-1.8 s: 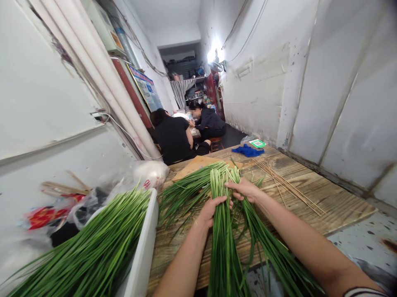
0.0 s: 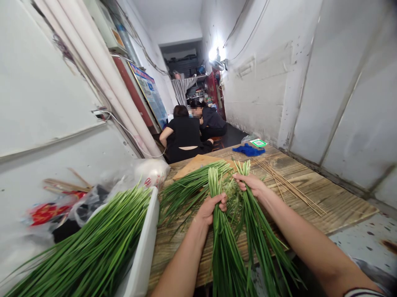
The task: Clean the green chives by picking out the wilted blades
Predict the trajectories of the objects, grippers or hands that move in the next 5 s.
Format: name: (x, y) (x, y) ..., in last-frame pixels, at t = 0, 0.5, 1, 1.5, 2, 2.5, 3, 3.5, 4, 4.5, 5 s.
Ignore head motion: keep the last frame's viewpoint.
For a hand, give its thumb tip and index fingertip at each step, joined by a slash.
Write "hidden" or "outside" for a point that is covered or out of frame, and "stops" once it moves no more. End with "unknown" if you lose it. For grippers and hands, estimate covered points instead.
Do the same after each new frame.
left hand: (227, 195)/(223, 198) (226, 195)/(222, 198) (226, 195)/(222, 199) (226, 195)/(221, 198) (226, 195)/(221, 198) (224, 194)/(221, 198) (225, 194)/(221, 197) (225, 193)/(221, 197) (227, 195)/(227, 196) (229, 194)/(231, 197) (226, 192)/(226, 195)
right hand: (231, 175)/(238, 180) (229, 178)/(236, 182) (229, 177)/(238, 181) (231, 180)/(239, 185) (235, 172)/(242, 175) (234, 173)/(240, 176) (231, 177)/(233, 182) (231, 177)/(235, 183) (229, 176)/(232, 180) (224, 183)/(234, 186) (226, 183)/(234, 184)

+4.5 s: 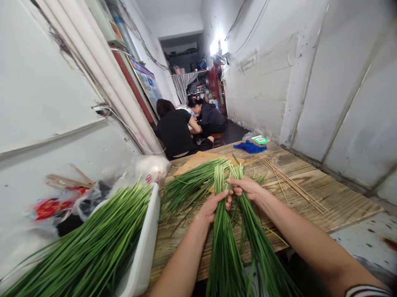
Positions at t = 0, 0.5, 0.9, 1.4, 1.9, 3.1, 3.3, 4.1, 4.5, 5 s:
bunch of green chives: (253, 226) (255, 224) (256, 224) (259, 222) (258, 223) (254, 223) (255, 222) (262, 221) stops
left hand: (230, 191)/(231, 193) (227, 189)/(227, 192) (225, 189)/(224, 189) (225, 189)/(223, 190) (226, 192)/(227, 194) (226, 193)/(225, 197) stops
right hand: (225, 180)/(235, 183) (227, 180)/(235, 181) (231, 176)/(239, 178) (235, 173)/(239, 174) (230, 176)/(234, 178) (231, 176)/(236, 178) (234, 173)/(237, 175) (234, 172)/(232, 174) (235, 171)/(239, 173) (235, 172)/(234, 173)

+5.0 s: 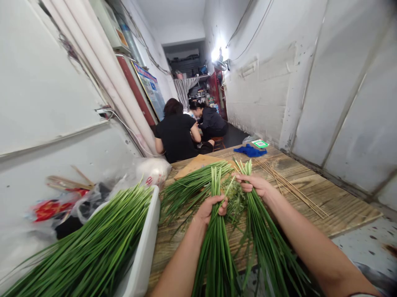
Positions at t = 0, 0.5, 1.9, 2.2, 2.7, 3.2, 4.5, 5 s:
bunch of green chives: (261, 224) (253, 223) (248, 227) stops
left hand: (225, 196)/(225, 201) (223, 195)/(223, 200) (228, 196)/(231, 198) (231, 200)/(235, 200) (224, 191)/(226, 194) (227, 193)/(227, 195) (231, 194)/(232, 198) (229, 193)/(230, 198)
right hand: (236, 176)/(234, 177) (237, 170)/(242, 174) (229, 177)/(232, 183) (227, 181)/(234, 185) (230, 178)/(238, 183) (229, 180)/(237, 185) stops

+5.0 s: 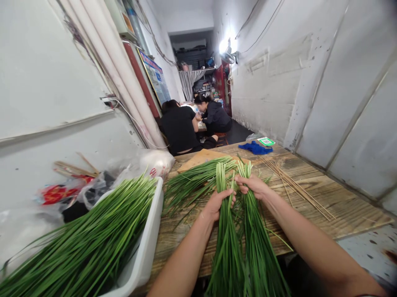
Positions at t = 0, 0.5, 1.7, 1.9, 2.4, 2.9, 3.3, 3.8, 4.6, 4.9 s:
right hand: (234, 178)/(240, 182) (233, 178)/(240, 182) (234, 181)/(239, 182) (236, 177)/(243, 181) (235, 177)/(240, 179) (235, 178)/(239, 180) (235, 178)/(238, 180) (234, 178)/(237, 180) (238, 176)/(244, 178) (241, 170)/(247, 174)

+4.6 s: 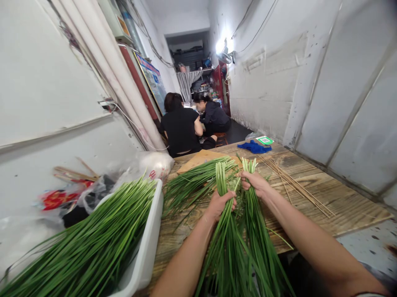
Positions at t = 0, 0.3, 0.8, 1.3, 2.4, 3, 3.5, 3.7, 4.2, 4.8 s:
bunch of green chives: (256, 223) (257, 221) (259, 223) hidden (262, 223) (261, 223) (260, 223) (260, 223) (261, 223) (266, 225)
left hand: (236, 192)/(234, 196) (236, 192)/(234, 197) (236, 192)/(233, 196) (235, 193)/(233, 196) (235, 191)/(233, 195) (233, 190)/(234, 196) (232, 190)/(233, 195) (231, 190)/(231, 195) (229, 187)/(230, 192) (227, 186)/(228, 190)

